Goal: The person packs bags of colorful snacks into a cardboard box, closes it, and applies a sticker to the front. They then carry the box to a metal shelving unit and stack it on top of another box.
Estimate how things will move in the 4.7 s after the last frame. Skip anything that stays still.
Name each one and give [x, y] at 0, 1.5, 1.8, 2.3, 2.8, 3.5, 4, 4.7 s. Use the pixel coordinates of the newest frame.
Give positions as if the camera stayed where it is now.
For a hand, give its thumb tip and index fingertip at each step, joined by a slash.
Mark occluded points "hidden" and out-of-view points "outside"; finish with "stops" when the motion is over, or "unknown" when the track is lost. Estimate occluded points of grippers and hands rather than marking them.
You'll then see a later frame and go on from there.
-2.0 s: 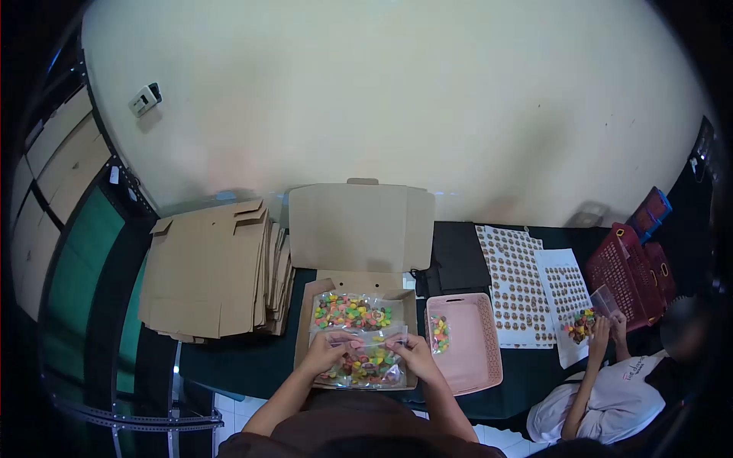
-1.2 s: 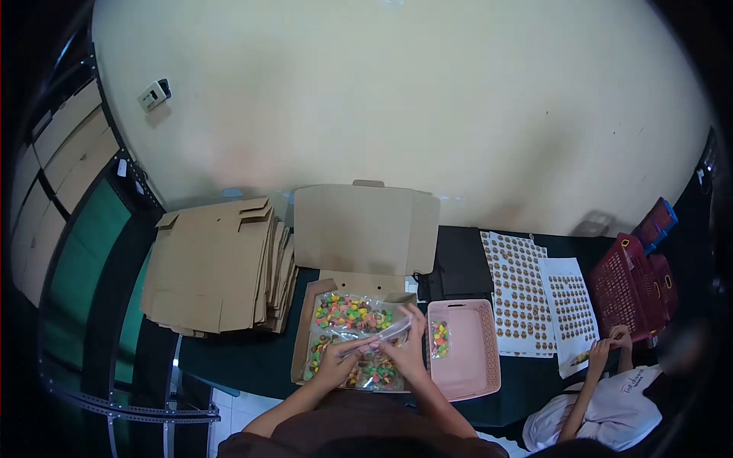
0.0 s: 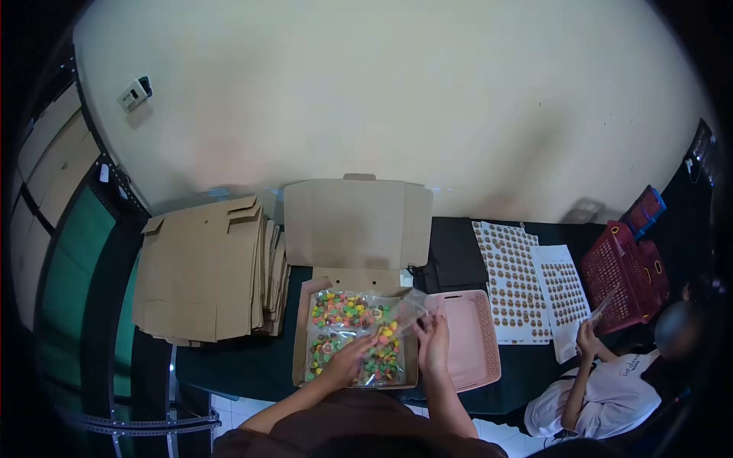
clear bag of colorful snacks: [393, 325] [356, 355] [356, 355] [356, 355] [356, 355] [356, 355] [356, 355] hidden
left hand: [369, 360]/[376, 340] [321, 289]/[315, 281] [317, 279]/[321, 285] [317, 281]/[315, 272] [324, 286]/[319, 278] [310, 289]/[300, 276] [310, 310]/[308, 299] [317, 329]/[295, 313]
right hand: [438, 314]/[433, 301] [406, 280]/[398, 284] [394, 284]/[394, 279] [398, 280]/[393, 283] [416, 284]/[402, 285] [437, 279]/[416, 274] [433, 281]/[416, 279] [407, 315]/[428, 301]

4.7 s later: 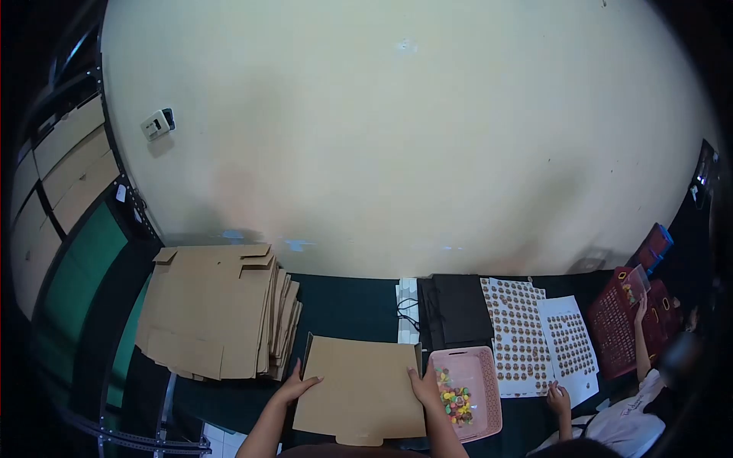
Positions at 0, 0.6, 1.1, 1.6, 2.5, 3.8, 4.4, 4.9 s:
brown cardboard box with hinged lid: [360, 388] [357, 375] [357, 373] [356, 373] [364, 361] [133, 446] [352, 378] [351, 375]
left hand: [321, 378]/[300, 361] [316, 362]/[305, 351] [314, 363]/[304, 357] [316, 371]/[303, 361] [296, 425]/[265, 375] unknown
right hand: [411, 370]/[432, 357] [366, 393]/[380, 364] [347, 425]/[337, 399] [352, 410]/[360, 385] [442, 411]/[440, 392] outside/[171, 456] [432, 423]/[441, 394] [507, 373]/[507, 370]

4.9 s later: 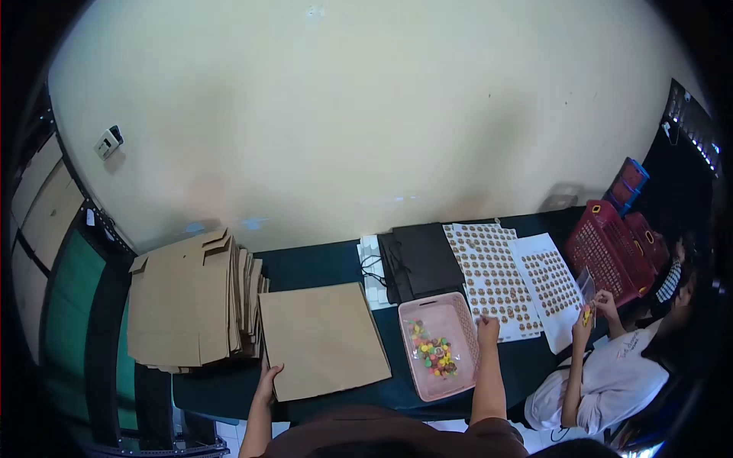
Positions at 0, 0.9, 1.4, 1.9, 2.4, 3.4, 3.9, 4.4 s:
round printed sticker: hidden hidden hidden hidden [381, 349] [343, 367] [344, 359] [330, 364]
left hand: [282, 368]/[271, 350] [289, 365]/[284, 358] [289, 367]/[284, 360] [290, 366]/[283, 360] [341, 364]/[341, 353] [338, 381]/[330, 369] [338, 389]/[327, 359] [330, 385]/[325, 361]
right hand: [485, 318]/[484, 315] [476, 320]/[479, 321] [477, 322]/[481, 323] [482, 317]/[483, 319] [373, 348]/[375, 341] [346, 369]/[344, 370] [342, 358]/[345, 358] [338, 378]/[336, 364]

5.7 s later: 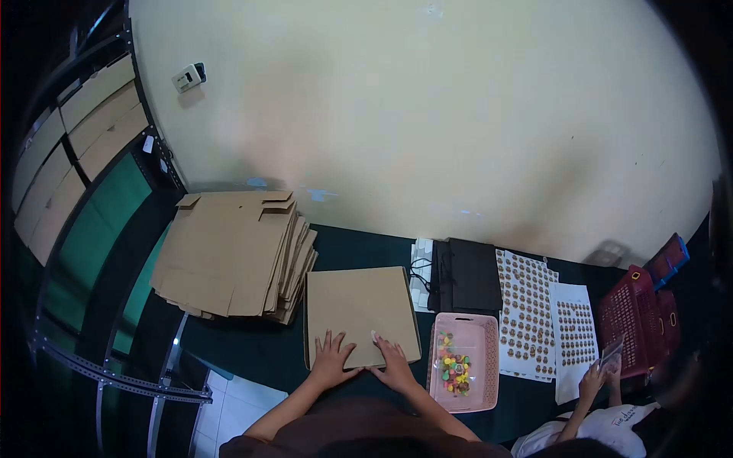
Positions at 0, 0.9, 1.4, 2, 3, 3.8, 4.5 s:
round printed sticker: [374, 335] [368, 367] stops
right hand: [369, 367]/[379, 336] [371, 368]/[368, 371] [370, 366]/[369, 373] [375, 366]/[375, 368] [373, 367]/[373, 372] [372, 367]/[372, 371] [379, 366]/[386, 368]

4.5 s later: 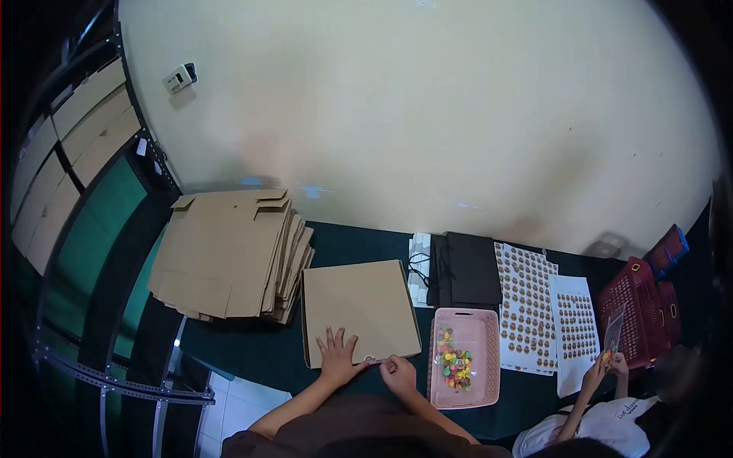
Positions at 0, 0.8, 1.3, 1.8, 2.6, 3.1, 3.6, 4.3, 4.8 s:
brown cardboard box with hinged lid: [360, 314] [359, 314] [359, 313] [359, 313] [359, 314] [360, 313] [359, 312] [358, 311] [373, 298]
round printed sticker: [370, 360] hidden hidden [368, 359] [368, 358] [368, 359] [368, 357] [368, 357] [383, 333]
left hand: [370, 362]/[354, 338] [371, 364]/[360, 339] [370, 364]/[359, 339] [370, 363]/[359, 339] [370, 363]/[359, 338] [369, 363]/[360, 339] [370, 362]/[363, 339] [334, 347]/[316, 326] [330, 329]/[312, 309]
right hand: [379, 363]/[386, 365] [374, 354]/[385, 335] [370, 363]/[383, 335] [369, 361]/[379, 334] [368, 356]/[375, 332] unknown

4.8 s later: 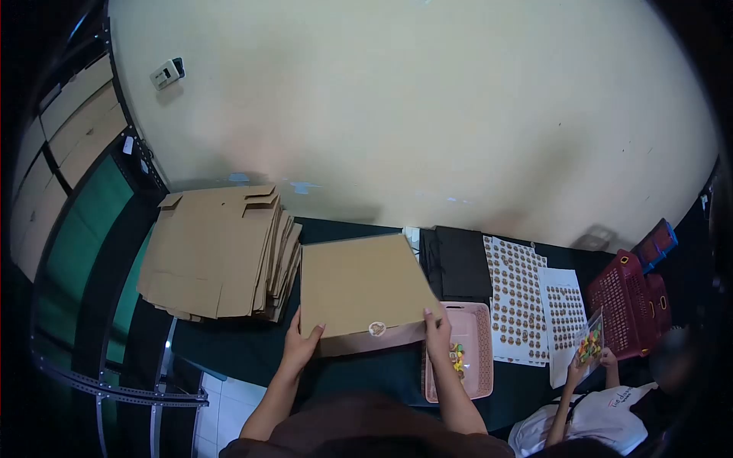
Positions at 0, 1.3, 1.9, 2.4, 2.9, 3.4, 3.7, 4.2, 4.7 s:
brown cardboard box with hinged lid: [365, 293] [182, 338] [105, 434] hidden hidden hidden hidden hidden hidden
round printed sticker: [377, 329] [236, 433] outside outside outside hidden hidden hidden hidden
left hand: [323, 326]/[304, 306] [161, 435]/[142, 389] outside unknown
right hand: [424, 312]/[428, 302] [310, 392]/[319, 335] outside/[121, 438] outside/[84, 417] [102, 433]/[84, 416] unknown

